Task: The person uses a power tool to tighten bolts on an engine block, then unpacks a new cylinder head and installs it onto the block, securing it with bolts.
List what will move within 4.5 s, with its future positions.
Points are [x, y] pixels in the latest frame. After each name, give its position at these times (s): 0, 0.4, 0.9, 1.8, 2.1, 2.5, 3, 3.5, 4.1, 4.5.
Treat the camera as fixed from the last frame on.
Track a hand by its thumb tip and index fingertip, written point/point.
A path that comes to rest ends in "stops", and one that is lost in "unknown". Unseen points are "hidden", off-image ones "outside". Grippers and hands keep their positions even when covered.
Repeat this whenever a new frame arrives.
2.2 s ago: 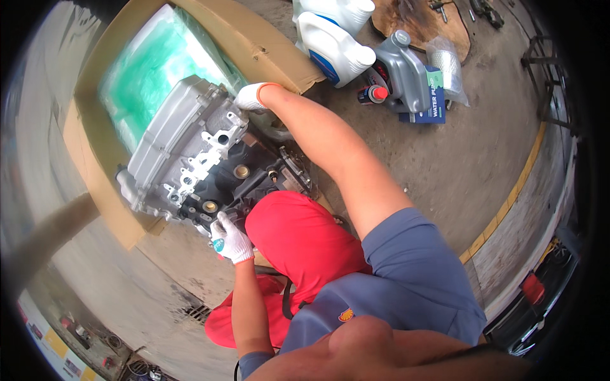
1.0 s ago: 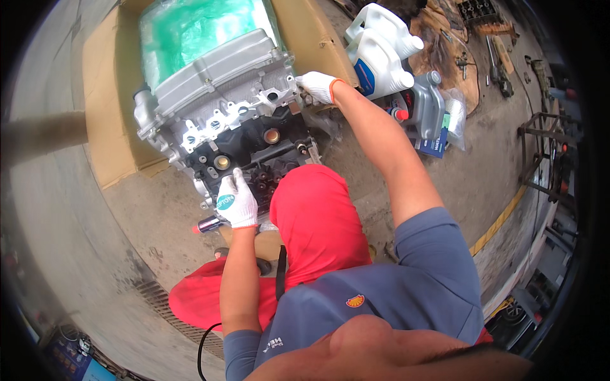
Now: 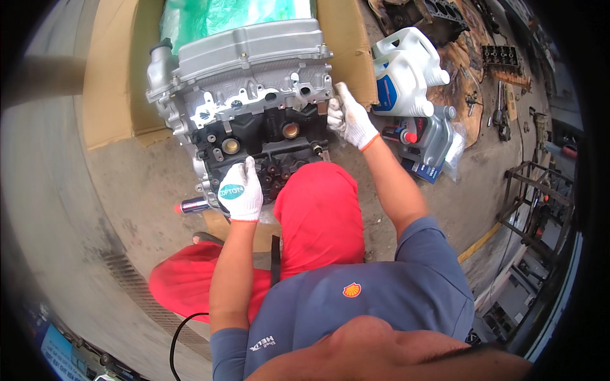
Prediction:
left hand: [249, 159]/[249, 170] [249, 157]/[247, 167] [246, 155]/[244, 167] [233, 156]/[230, 169] [231, 158]/[230, 168] [231, 158]/[228, 168] [236, 158]/[233, 170] [250, 155]/[248, 166] [281, 159]/[269, 163] [297, 173]/[285, 171]
right hand: [339, 82]/[338, 104] [329, 81]/[332, 101] [335, 83]/[335, 93] [345, 59]/[339, 61] [318, 62]/[307, 63] [309, 74]/[307, 76] [310, 71]/[303, 70] [329, 94]/[335, 82] [321, 113]/[318, 108] [325, 139]/[328, 133]

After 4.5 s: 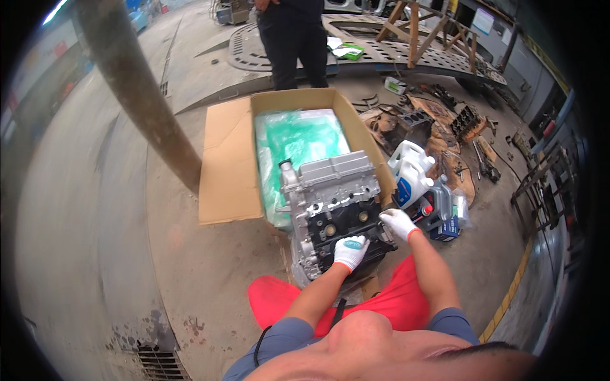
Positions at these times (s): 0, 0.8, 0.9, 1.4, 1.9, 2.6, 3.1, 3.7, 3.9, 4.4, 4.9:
left hand: [367, 242]/[358, 246] [366, 234]/[359, 236] [364, 231]/[356, 234] [354, 225]/[347, 228] [350, 227]/[342, 234] [331, 192]/[336, 197] [338, 194]/[335, 191] [346, 193]/[340, 191] stops
right hand: [379, 215]/[377, 215] [367, 181]/[366, 184] [363, 184]/[366, 186] [364, 199]/[362, 203] [399, 156]/[392, 155] [361, 195]/[365, 188] [360, 194]/[360, 192] [360, 196]/[360, 195] [360, 196]/[360, 194] [361, 198]/[362, 197] [361, 201]/[362, 199]

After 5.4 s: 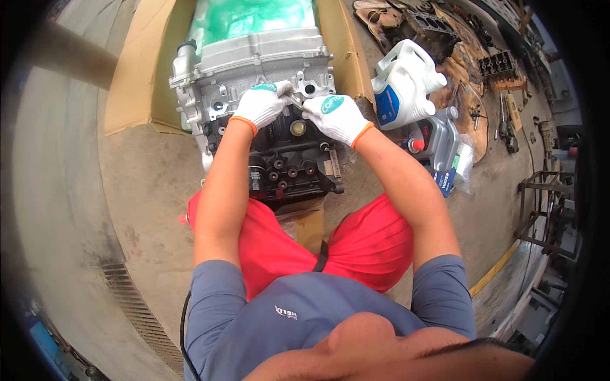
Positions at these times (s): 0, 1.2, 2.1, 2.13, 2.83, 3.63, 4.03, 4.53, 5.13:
left hand: [287, 98]/[287, 93] [295, 107]/[279, 124] [297, 112]/[287, 119] [296, 112]/[287, 119] [299, 109]/[285, 121] stops
right hand: [306, 113]/[313, 111] [315, 104]/[312, 97] [315, 100]/[317, 95] [317, 99]/[319, 94] [314, 100]/[319, 96] [312, 98]/[316, 97] [321, 89]/[326, 86] [309, 100]/[317, 95] [310, 96]/[316, 93]

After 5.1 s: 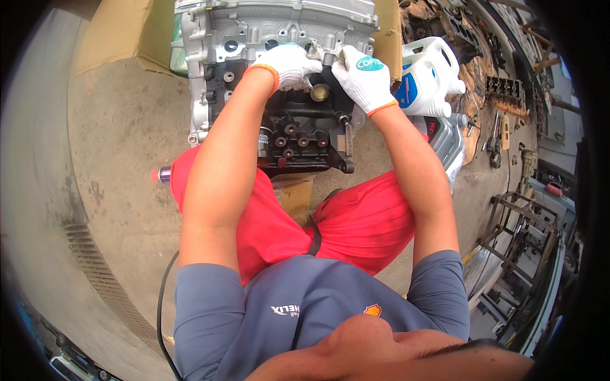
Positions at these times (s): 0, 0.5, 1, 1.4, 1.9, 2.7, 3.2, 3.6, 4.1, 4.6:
strip of clear protective tape: [314, 50] [312, 50] [311, 50] [312, 50] [312, 51] [305, 50] [307, 47] [289, 53] [273, 60] [235, 70]
handful of metal studs and nuts: [305, 85] [304, 83] [303, 82] [304, 82] [304, 83] [294, 81] [297, 83] [273, 91] [251, 100] [169, 145]
left hand: [323, 68]/[301, 84] [322, 69]/[303, 82] [323, 67]/[303, 81] [324, 67]/[304, 80] [324, 68]/[305, 81] [317, 68]/[301, 75] [321, 67]/[305, 75] [299, 73]/[280, 82] [277, 79]/[257, 94] [234, 95]/[213, 117]
right hand: [338, 61]/[343, 59] [339, 70]/[354, 65] [353, 62]/[362, 63] [372, 67]/[380, 69] [384, 75]/[392, 74] [366, 68]/[373, 69] [400, 93]/[410, 101] [347, 129]/[358, 128] [318, 129]/[330, 124] [314, 128]/[325, 122]

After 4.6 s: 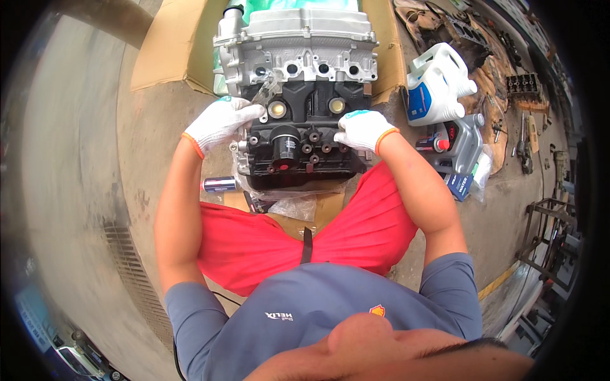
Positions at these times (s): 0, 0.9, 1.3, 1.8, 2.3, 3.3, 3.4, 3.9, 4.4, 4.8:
strip of clear protective tape: [265, 91] [120, 162] [188, 194] [187, 157] [200, 158] stops
handful of metal studs and nuts: [214, 149] [126, 209] [189, 201] [193, 188] [221, 180] [326, 155] [324, 161] [334, 169] [334, 165] [338, 160]
single threaded metal stud: hidden hidden hidden hidden hidden [333, 126] [340, 122] [347, 131] [354, 136] [378, 65]
left hand: [264, 110]/[249, 128] [112, 180]/[119, 194] [176, 183]/[186, 190] [181, 170]/[186, 169] [165, 205]/[167, 203] [318, 126]/[333, 134] [323, 128]/[336, 137] [344, 134]/[349, 143] stops
right hand: [336, 139]/[348, 134] [305, 158]/[306, 160] [284, 196]/[294, 190] [214, 191]/[217, 187] [226, 148]/[219, 165] [348, 103]/[321, 96] [356, 102]/[330, 91] [351, 129]/[338, 114] [359, 137]/[355, 130] [384, 68]/[384, 65]

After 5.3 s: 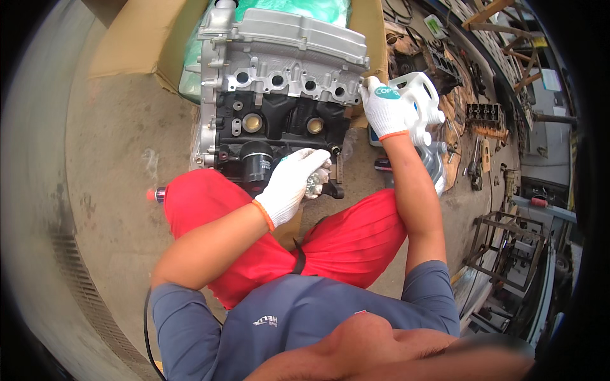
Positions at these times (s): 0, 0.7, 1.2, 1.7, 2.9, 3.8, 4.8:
handful of metal studs and nuts: [315, 186] [317, 182] [313, 181] [319, 191] [313, 184] [308, 170] [313, 167]
left hand: [323, 152]/[325, 164] [323, 152]/[326, 164] [320, 150]/[323, 161] [324, 174]/[328, 173] [322, 161]/[324, 162] [309, 151]/[318, 149] [316, 147]/[316, 141]
right hand: [363, 89]/[369, 87] [360, 82]/[371, 92] stops

